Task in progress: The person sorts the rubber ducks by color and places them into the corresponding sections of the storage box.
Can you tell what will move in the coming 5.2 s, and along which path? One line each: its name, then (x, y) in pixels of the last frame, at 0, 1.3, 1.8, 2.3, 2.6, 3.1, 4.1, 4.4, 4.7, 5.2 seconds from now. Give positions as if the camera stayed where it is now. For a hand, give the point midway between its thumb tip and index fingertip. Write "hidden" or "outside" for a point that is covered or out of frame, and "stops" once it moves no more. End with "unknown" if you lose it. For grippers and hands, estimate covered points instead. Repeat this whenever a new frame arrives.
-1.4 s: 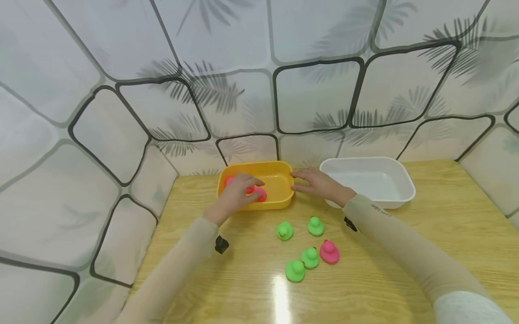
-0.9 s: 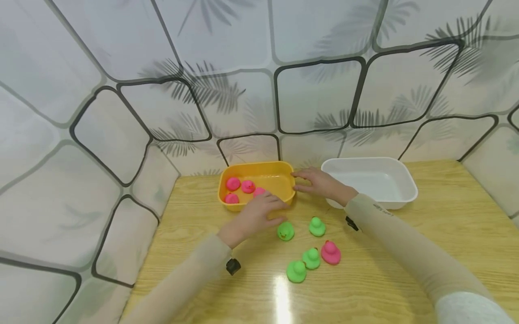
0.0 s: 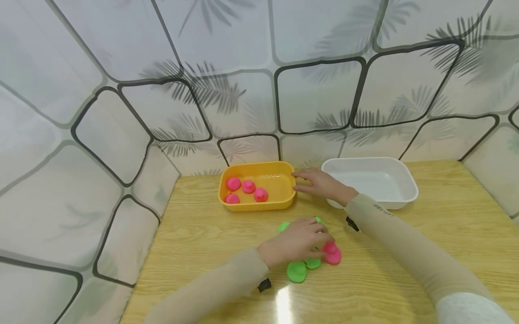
pink rubber duck: (332, 254) (334, 255) (333, 248) (294, 220) (270, 203) (250, 193) (247, 196) stops
left hand: (330, 248) (335, 249) (332, 241) (293, 215) (269, 198) (249, 189) (245, 193) (245, 193) (251, 193) (272, 193)

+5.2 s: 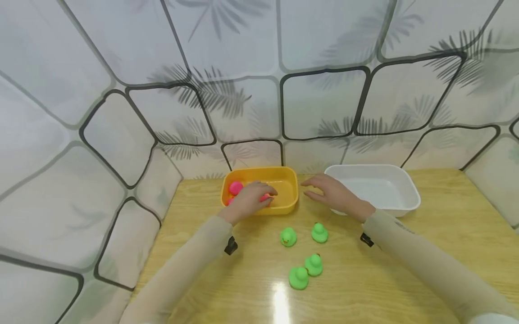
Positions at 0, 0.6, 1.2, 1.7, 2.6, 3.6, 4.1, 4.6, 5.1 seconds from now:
green rubber duck: (319, 233) (319, 233) (319, 233) (319, 233) (319, 233) (327, 234) (339, 215) (348, 191) (351, 183)
white plastic tray: (372, 189) (372, 189) (372, 189) (369, 190) (360, 189) stops
left hand: (275, 198) (307, 193) (320, 191) (319, 192) (313, 195) stops
right hand: (303, 190) (318, 214) (320, 225) (320, 225) (320, 225) (330, 230) (344, 213) (352, 190) (354, 183)

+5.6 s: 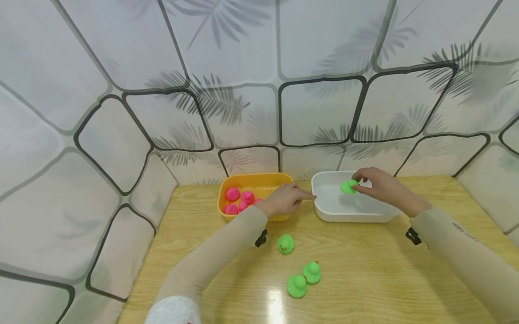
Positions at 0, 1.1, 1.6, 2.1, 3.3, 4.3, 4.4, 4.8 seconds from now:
green rubber duck: (349, 186) (348, 204) stops
green rubber duck: (285, 244) (285, 244) (285, 244) (285, 244) (301, 246) (334, 228) (336, 225) (343, 216)
right hand: (351, 186) (346, 210) (325, 228) (297, 243) (299, 248) (334, 229) (336, 225) (342, 216)

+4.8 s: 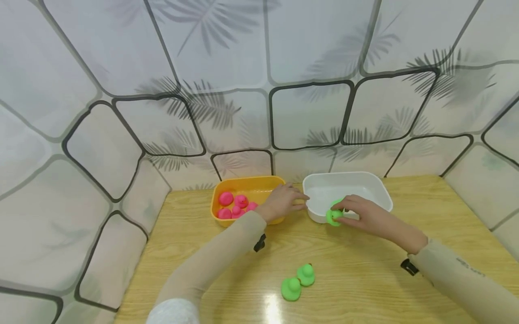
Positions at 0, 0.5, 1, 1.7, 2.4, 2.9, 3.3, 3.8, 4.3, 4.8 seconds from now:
green rubber duck: (334, 217) (347, 195) (357, 188) (363, 189) (352, 188) stops
right hand: (334, 217) (346, 196) (355, 188) (361, 188) (355, 193) (342, 207) (329, 222) (316, 242) (307, 257) (305, 270)

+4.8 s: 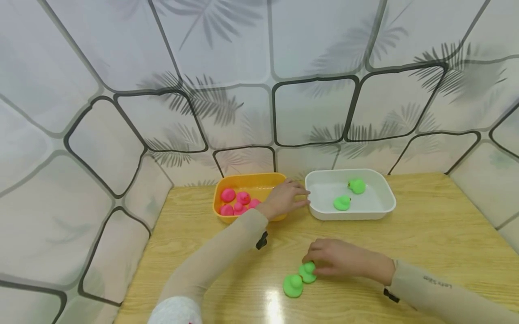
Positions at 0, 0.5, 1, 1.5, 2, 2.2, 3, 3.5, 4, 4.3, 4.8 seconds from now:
green rubber duck: (307, 272) (315, 269) (330, 253) (347, 224) (362, 202) (364, 197) (365, 195) (373, 203) stops
right hand: (307, 267) (315, 266) (331, 250) (350, 222) (365, 201) (367, 196) (367, 194) (356, 202) (331, 225) (317, 242) (298, 265)

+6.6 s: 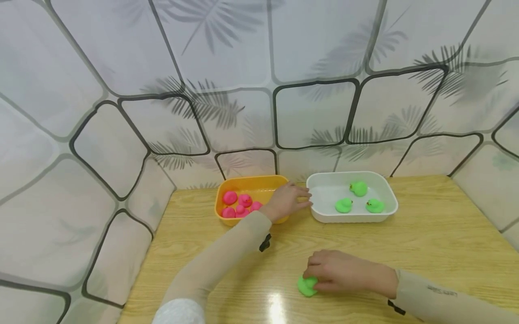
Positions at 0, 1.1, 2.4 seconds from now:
green rubber duck: (307, 285) (337, 216) (342, 181)
right hand: (307, 284) (341, 216) (340, 180)

